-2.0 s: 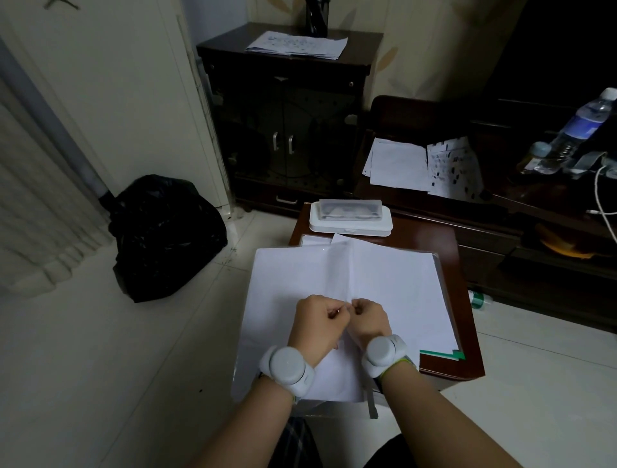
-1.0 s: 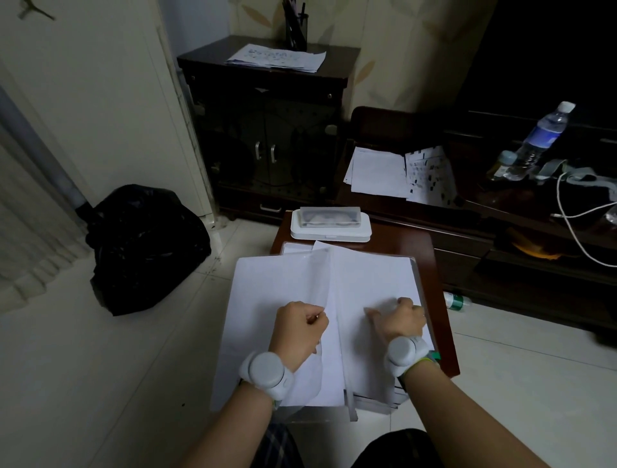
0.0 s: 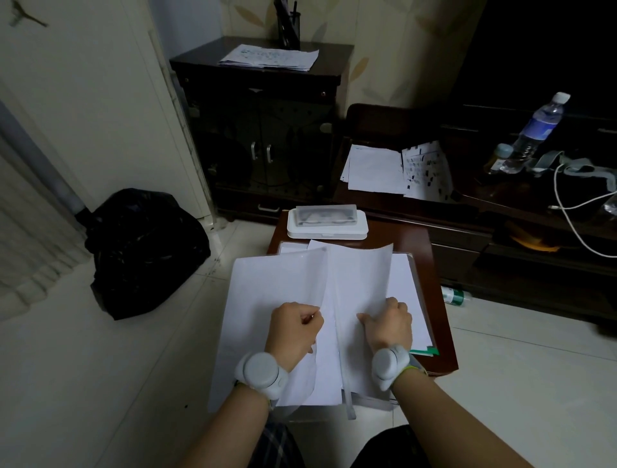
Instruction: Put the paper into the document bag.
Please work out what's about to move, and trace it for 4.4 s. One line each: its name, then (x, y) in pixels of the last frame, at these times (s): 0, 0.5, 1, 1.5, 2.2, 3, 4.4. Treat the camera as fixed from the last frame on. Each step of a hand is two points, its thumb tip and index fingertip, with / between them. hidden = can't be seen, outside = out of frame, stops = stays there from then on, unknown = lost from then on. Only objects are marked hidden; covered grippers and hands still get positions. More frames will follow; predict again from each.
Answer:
white paper sheet: (352, 314) (364, 312) (393, 314) (422, 329) (424, 331) (356, 335) (307, 326)
left hand: (313, 315)/(307, 334) (315, 314)/(311, 331) (315, 315)/(312, 334) (318, 314)/(321, 325) (320, 323)/(322, 335) (316, 318)/(308, 340) (316, 315)/(306, 326)
right hand: (362, 313)/(384, 306) (399, 310)/(396, 306) (442, 310)/(442, 312) (476, 338)/(475, 353) (487, 342)/(491, 364) (409, 323)/(413, 340) (345, 311)/(355, 324)

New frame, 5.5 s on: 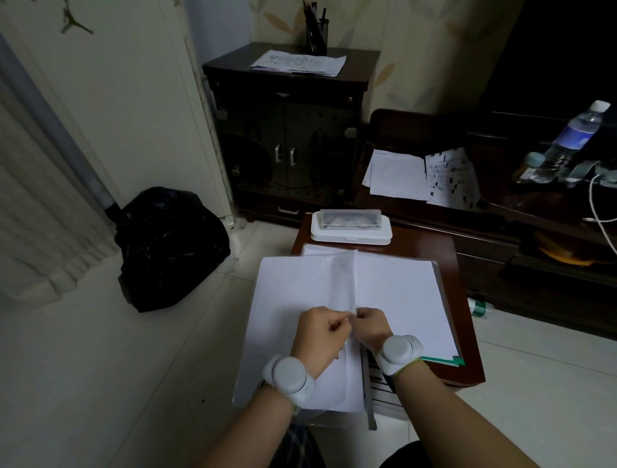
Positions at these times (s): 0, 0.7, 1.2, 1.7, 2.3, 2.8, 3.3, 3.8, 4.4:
clear document bag with grey zipper: (301, 336) (301, 337) (312, 337) (309, 337) (313, 342) (315, 342) (312, 352) (315, 351) (295, 347)
white paper sheet: (307, 328) (301, 329) (310, 331) (306, 330) (310, 334) (312, 334) (308, 339) (313, 334) (293, 330)
clear document bag with green zipper: (400, 309) (400, 309) (400, 309) (398, 309) (400, 312) (397, 309) (421, 307) (480, 309) (522, 302)
stack of white paper sheets: (395, 304) (395, 304) (395, 304) (395, 305) (400, 307) (397, 304) (418, 303) (472, 302) (510, 294)
left hand: (345, 319)/(353, 332) (351, 318)/(349, 329) (302, 316)/(267, 288) (287, 334)/(240, 335) (257, 343)/(250, 334) (259, 340)/(245, 327) (249, 332)/(251, 325) (253, 309)/(252, 294) (238, 296)/(238, 290)
right hand: (348, 317)/(359, 325) (344, 310)/(355, 325) (409, 321)/(429, 312) (412, 331)/(463, 344) (460, 316)/(463, 327) (403, 327)/(410, 332) (446, 328)/(449, 322) (526, 272)/(518, 269) (612, 251)/(591, 251)

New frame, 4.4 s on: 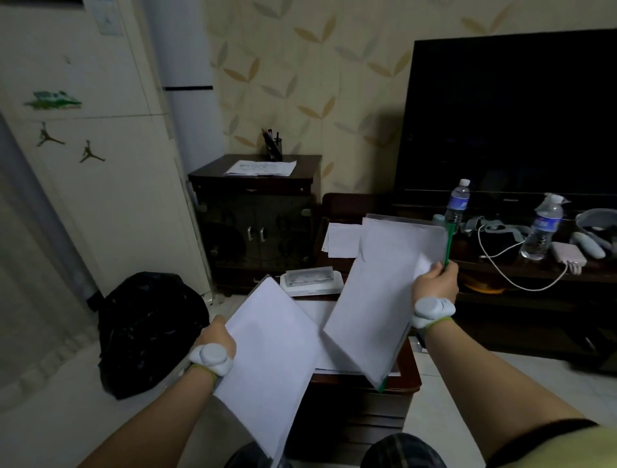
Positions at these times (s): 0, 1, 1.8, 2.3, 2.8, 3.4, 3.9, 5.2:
clear document bag with grey zipper: (268, 362) (274, 331) (292, 317) (291, 316) (292, 310) (321, 303) stops
clear document bag with green zipper: (388, 294) (338, 343) (342, 349) (342, 351) (340, 349) (315, 350) (315, 354) (323, 410)
stack of white paper sheets: (384, 292) (339, 343) (343, 351) (344, 353) (342, 352) (317, 351) (317, 356) (339, 341)
left hand: (224, 335)/(224, 333) (282, 299)/(295, 292) (300, 302)/(299, 282) (289, 323)/(260, 314) (296, 318)/(280, 303) (286, 329)/(271, 321) (291, 334)/(276, 323) (294, 312)/(303, 327)
right hand: (441, 264)/(438, 267) (380, 307)/(379, 311) (387, 316)/(384, 326) (385, 315)/(385, 328) (381, 312)/(380, 321) (355, 311)/(355, 319) (351, 324)/(356, 320) (377, 331)/(381, 333)

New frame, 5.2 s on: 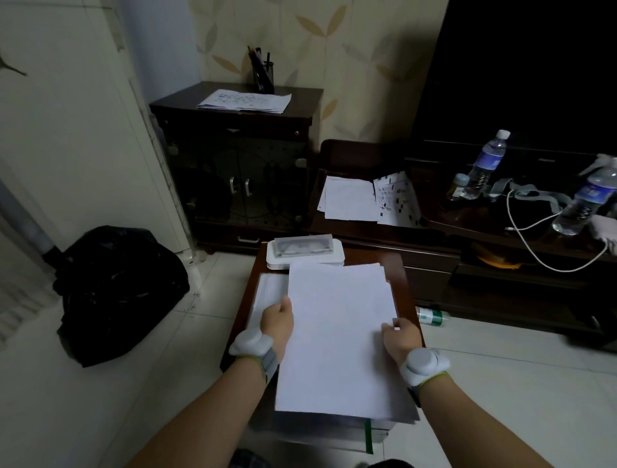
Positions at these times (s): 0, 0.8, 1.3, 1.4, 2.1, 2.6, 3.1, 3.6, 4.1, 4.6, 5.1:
clear document bag with green zipper: (318, 426) (302, 384) (293, 360) (297, 355) (286, 346) stops
stack of white paper sheets: (341, 338) (392, 312) (403, 331) (405, 339) (353, 353) stops
right hand: (387, 324)/(391, 324) (432, 337)/(426, 342) (458, 351)/(452, 353) (463, 354)/(463, 353) (392, 339)/(395, 337) (361, 324)/(358, 329) (332, 339)/(333, 345) (331, 342)/(332, 347) (330, 342)/(334, 348) (366, 339)/(383, 333) (369, 342)/(392, 330)

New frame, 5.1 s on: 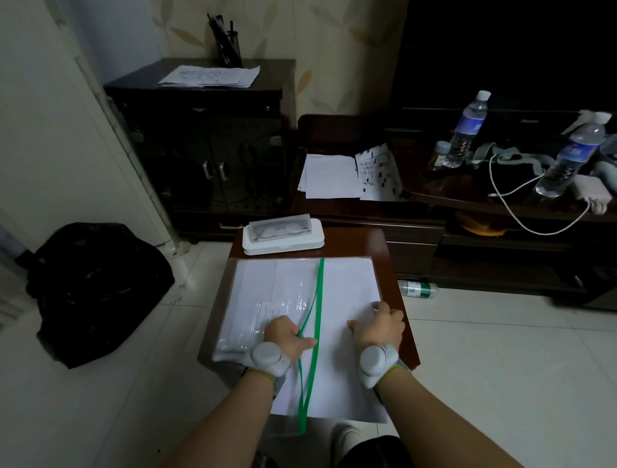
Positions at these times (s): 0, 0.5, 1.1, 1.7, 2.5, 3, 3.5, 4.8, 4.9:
clear document bag with green zipper: (262, 336) (261, 335) (259, 335) (241, 330) (242, 332) (243, 339) stops
stack of white paper sheets: (333, 336) (332, 335) (332, 338) (357, 338) (355, 357) (351, 348) (341, 336) stops
left hand: (315, 340)/(295, 335) (315, 338)/(296, 333) (307, 336)/(296, 333) (259, 321)/(262, 308) (261, 322)/(264, 314) (268, 328)/(270, 319) (275, 337)/(273, 324) (276, 332)/(276, 321) (277, 332)/(276, 322)
right hand: (350, 320)/(373, 307) (361, 307)/(368, 314) (360, 310)/(361, 318) (404, 313)/(403, 318) (390, 318)/(389, 327) (383, 308)/(382, 318) (381, 310)/(386, 317) (383, 312)/(385, 321) (382, 311)/(384, 323)

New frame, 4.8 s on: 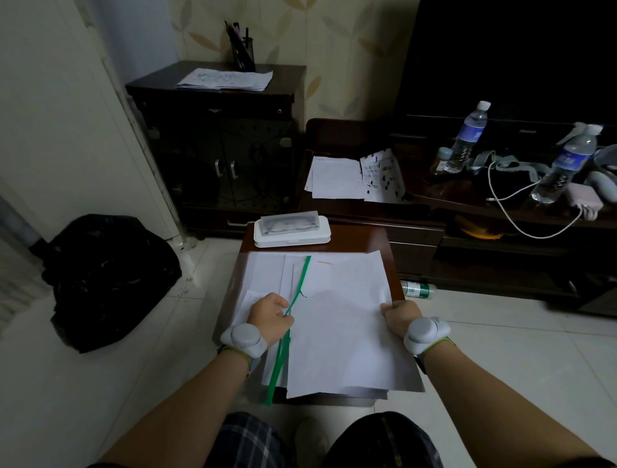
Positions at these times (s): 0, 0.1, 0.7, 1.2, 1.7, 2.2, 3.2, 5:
clear document bag with green zipper: (255, 323) (256, 323) (258, 323) (257, 321) (261, 321) (265, 322) (274, 322) (267, 319)
stack of white paper sheets: (345, 323) (345, 323) (347, 320) (342, 322) (344, 322) (339, 324) (321, 321) (268, 318)
left hand: (286, 316)/(286, 306) (287, 316)/(286, 307) (288, 316)/(288, 306) (289, 315)/(292, 304) (295, 312)/(297, 302) (297, 313)/(303, 314) (309, 307)/(311, 310) (308, 289)/(307, 293)
right hand: (385, 302)/(387, 311) (384, 301)/(385, 312) (387, 306)/(388, 314) (384, 303)/(385, 310) (390, 298)/(390, 308) (378, 302)/(381, 316) (344, 306)/(347, 313) (318, 285)/(323, 301)

